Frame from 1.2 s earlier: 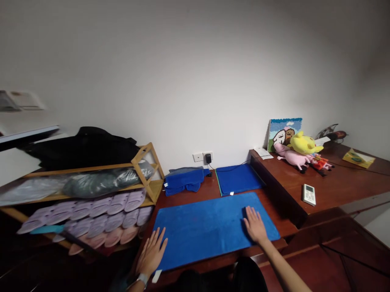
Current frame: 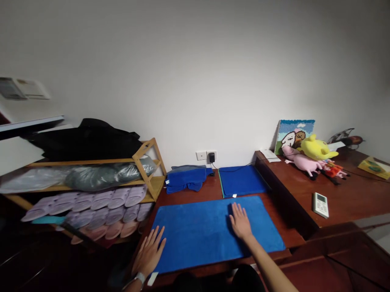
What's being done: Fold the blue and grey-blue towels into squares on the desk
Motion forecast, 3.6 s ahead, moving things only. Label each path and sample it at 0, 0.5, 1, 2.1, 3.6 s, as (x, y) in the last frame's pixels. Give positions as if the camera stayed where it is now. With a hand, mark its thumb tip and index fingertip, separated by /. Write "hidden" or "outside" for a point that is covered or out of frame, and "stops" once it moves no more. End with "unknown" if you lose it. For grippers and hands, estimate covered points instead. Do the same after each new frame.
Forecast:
left hand: (164, 240)/(164, 227) (174, 216)/(173, 208) (176, 214)/(175, 205) unknown
right hand: (231, 216)/(232, 205) (199, 215)/(202, 205) (228, 208)/(231, 200) (206, 216)/(207, 206) (216, 215)/(217, 205)

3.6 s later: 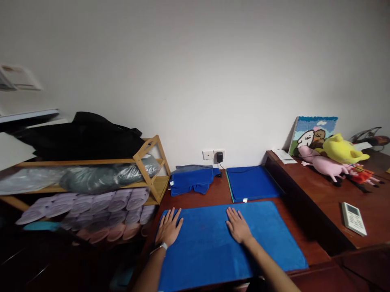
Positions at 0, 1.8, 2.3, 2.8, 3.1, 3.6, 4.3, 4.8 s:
blue towel: (226, 241) (223, 236) (218, 239) (206, 256) (189, 263) (175, 262) (177, 259) (180, 267)
left hand: (181, 218)/(180, 208) (308, 262)/(307, 252) (289, 257)/(287, 257) (219, 268)/(219, 270) (186, 273)/(187, 276) outside outside outside
right hand: (226, 221)/(226, 210) (274, 202)/(270, 199) (261, 193)/(263, 195) (216, 193)/(213, 194) (194, 198)/(188, 198) (169, 208)/(164, 209) (165, 217)/(161, 217) (174, 214)/(172, 213)

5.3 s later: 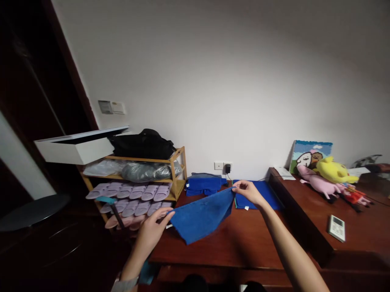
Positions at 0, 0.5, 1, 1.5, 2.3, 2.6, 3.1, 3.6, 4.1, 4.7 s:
blue towel: (202, 215) (230, 240) (234, 232) (239, 230) (214, 221) (211, 226) (209, 227) (212, 229) stops
left hand: (173, 211)/(171, 210) (192, 207)/(191, 204) (200, 207)/(200, 205) (198, 207)/(196, 203) (192, 190)/(192, 188) (201, 212)/(204, 210) (200, 234)/(198, 223) (213, 236)/(215, 224) (215, 239)/(215, 227) (231, 217)/(232, 210)
right hand: (232, 189)/(232, 187) (257, 203)/(257, 201) (272, 210)/(272, 211) (268, 214)/(269, 216) (234, 188)/(233, 187) (223, 223)/(221, 220) (227, 237)/(223, 226) (231, 227)/(232, 218) (232, 217)/(235, 210) (232, 218)/(235, 211)

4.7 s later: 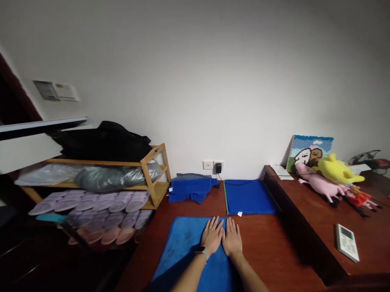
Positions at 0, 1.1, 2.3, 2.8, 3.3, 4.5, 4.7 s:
left hand: (222, 228)/(224, 219) (186, 224)/(182, 213) (186, 226)/(183, 215) (219, 239)/(218, 224) (187, 236)/(181, 223) (195, 253)/(191, 237) (179, 255)/(174, 238)

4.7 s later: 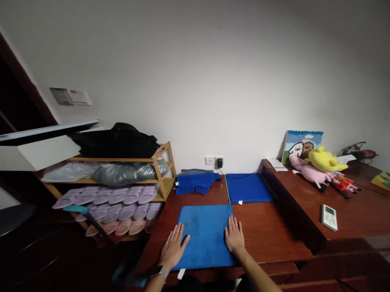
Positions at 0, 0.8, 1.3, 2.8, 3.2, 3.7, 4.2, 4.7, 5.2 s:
left hand: (188, 237)/(183, 224) (224, 239)/(221, 224) (188, 244)/(182, 231) (224, 249)/(224, 232) (184, 251)/(179, 235) (181, 254)/(176, 239) (180, 254)/(176, 239) (226, 235)/(224, 222) (180, 232)/(174, 223)
right hand: (226, 227)/(229, 217) (225, 238)/(228, 227) (225, 239)/(229, 226) (221, 248)/(222, 233) (221, 246)/(224, 232) (221, 249)/(225, 235) (220, 236)/(225, 224) stops

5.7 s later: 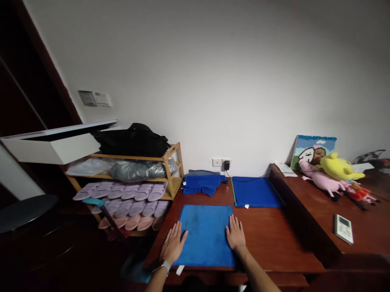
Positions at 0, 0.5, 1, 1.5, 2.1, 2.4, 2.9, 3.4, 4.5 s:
left hand: (187, 233)/(182, 221) (208, 227)/(205, 215) (195, 220)/(189, 212) (191, 221)/(183, 213) (200, 216)/(194, 207) (230, 217)/(228, 209) (195, 210)/(191, 203) (192, 211)/(188, 203) (192, 220)/(188, 210)
right hand: (226, 225)/(230, 215) (227, 225)/(230, 216) (226, 226)/(231, 216) (226, 219)/(230, 211) (225, 214)/(229, 207) (227, 217)/(227, 209) (226, 215)/(229, 207) stops

